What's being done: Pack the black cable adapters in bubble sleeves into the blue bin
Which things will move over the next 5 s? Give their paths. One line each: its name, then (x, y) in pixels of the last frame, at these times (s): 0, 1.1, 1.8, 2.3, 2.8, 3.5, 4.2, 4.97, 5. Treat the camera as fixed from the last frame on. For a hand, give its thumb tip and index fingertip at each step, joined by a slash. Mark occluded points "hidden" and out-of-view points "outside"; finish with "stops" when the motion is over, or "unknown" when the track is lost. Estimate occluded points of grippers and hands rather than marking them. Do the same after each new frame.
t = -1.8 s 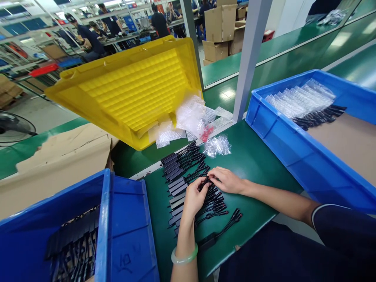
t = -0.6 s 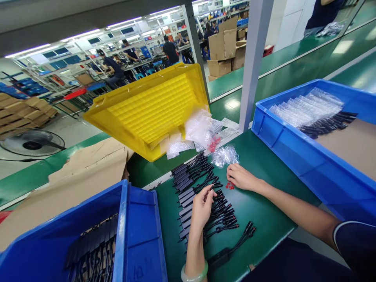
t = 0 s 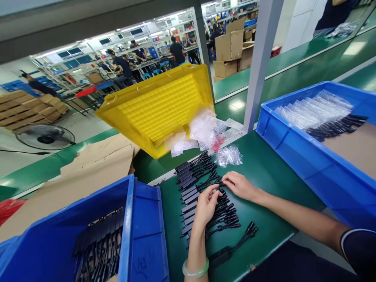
left hand: (219, 192)/(220, 186) (219, 191)/(217, 188) (219, 199)/(220, 200) (221, 187)/(224, 188) (221, 182)/(222, 181) (222, 185)/(225, 182) (221, 187)/(224, 186) (217, 180)/(218, 179) (217, 180)/(218, 179)
right hand: (224, 180)/(224, 184) (227, 177)/(226, 179) (231, 173)/(231, 177) (227, 178)/(225, 181) (226, 178)/(224, 180) (226, 180)/(223, 182) (232, 173)/(231, 174) stops

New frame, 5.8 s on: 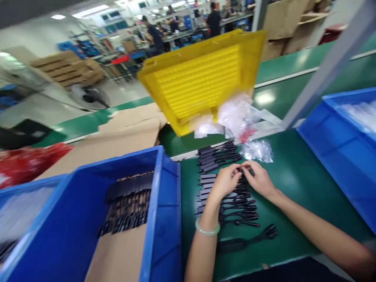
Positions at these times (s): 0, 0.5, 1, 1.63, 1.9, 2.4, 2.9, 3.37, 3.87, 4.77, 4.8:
left hand: (241, 175)/(245, 169) (242, 176)/(247, 172) (242, 175)/(244, 172) (231, 168)/(233, 168) (231, 169)/(232, 172) (211, 165)/(208, 164) (241, 172)/(242, 172) (239, 175)/(242, 176) (242, 174)/(247, 171) (232, 166)/(232, 161) (230, 164)/(229, 160)
right hand: (245, 169)/(243, 168) (247, 174)/(245, 171) (246, 175)/(247, 171) (253, 165)/(252, 167) (255, 168)/(253, 171) (256, 172)/(256, 173) (254, 167)/(252, 171) (250, 170)/(246, 171) (247, 172)/(245, 173) (256, 165)/(254, 166) (256, 165)/(254, 166)

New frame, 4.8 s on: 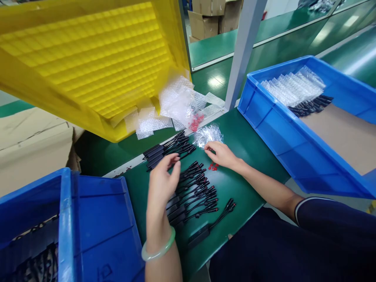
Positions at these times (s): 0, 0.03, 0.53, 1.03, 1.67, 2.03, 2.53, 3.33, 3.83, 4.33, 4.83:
right hand: (207, 151)/(206, 153) (207, 152)/(206, 153) (213, 158)/(210, 162) (219, 156)/(218, 157) (196, 142)/(194, 143) (196, 146)/(194, 145) (194, 146)/(191, 146) (210, 145)/(208, 148) (217, 159)/(216, 162) (194, 143)/(191, 144) (192, 144)/(190, 145)

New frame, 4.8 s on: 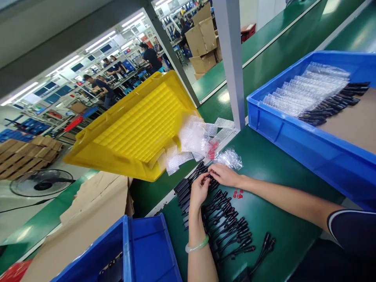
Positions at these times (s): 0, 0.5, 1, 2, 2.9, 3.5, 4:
left hand: (210, 179)/(211, 174) (209, 178)/(210, 175) (213, 181)/(216, 182) (207, 179)/(207, 178) (206, 178)/(207, 175) (205, 178)/(205, 171) (207, 180)/(207, 171)
right hand: (212, 173)/(210, 175) (212, 175)/(207, 176) (229, 172)/(229, 176) (225, 176)/(221, 180) (213, 178)/(211, 180) (207, 172)/(203, 171) (205, 175)/(205, 172)

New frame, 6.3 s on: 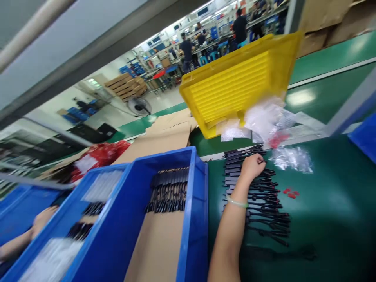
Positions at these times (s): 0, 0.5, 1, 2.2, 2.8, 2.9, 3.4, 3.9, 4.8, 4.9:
left hand: (264, 160)/(262, 160) (261, 159)/(260, 158) (250, 154)/(256, 153) (262, 160)/(263, 160) (264, 159)/(265, 155) (262, 159)/(266, 154) (260, 160)/(262, 158) (259, 157)/(260, 156) stops

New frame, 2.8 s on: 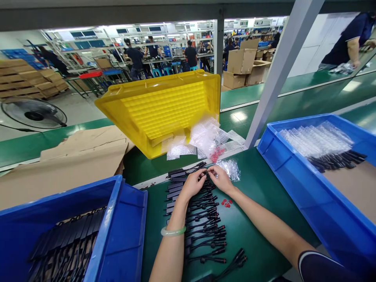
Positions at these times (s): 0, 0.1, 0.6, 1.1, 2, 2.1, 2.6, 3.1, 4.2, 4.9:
left hand: (206, 176)/(208, 171) (205, 176)/(208, 170) (203, 177)/(205, 175) (202, 174)/(204, 173) (203, 171)/(206, 170) (203, 170)/(205, 170) (198, 167)/(202, 167) (201, 166)/(202, 165) (203, 170)/(207, 167) (203, 169)/(206, 167)
right hand: (209, 173)/(207, 172) (209, 173)/(206, 172) (208, 175)/(205, 171) (231, 195)/(232, 197) (211, 168)/(211, 169) (210, 166)/(209, 168) (210, 166)/(209, 167) (209, 166)/(208, 166) (207, 167)/(204, 164) (207, 168)/(204, 162)

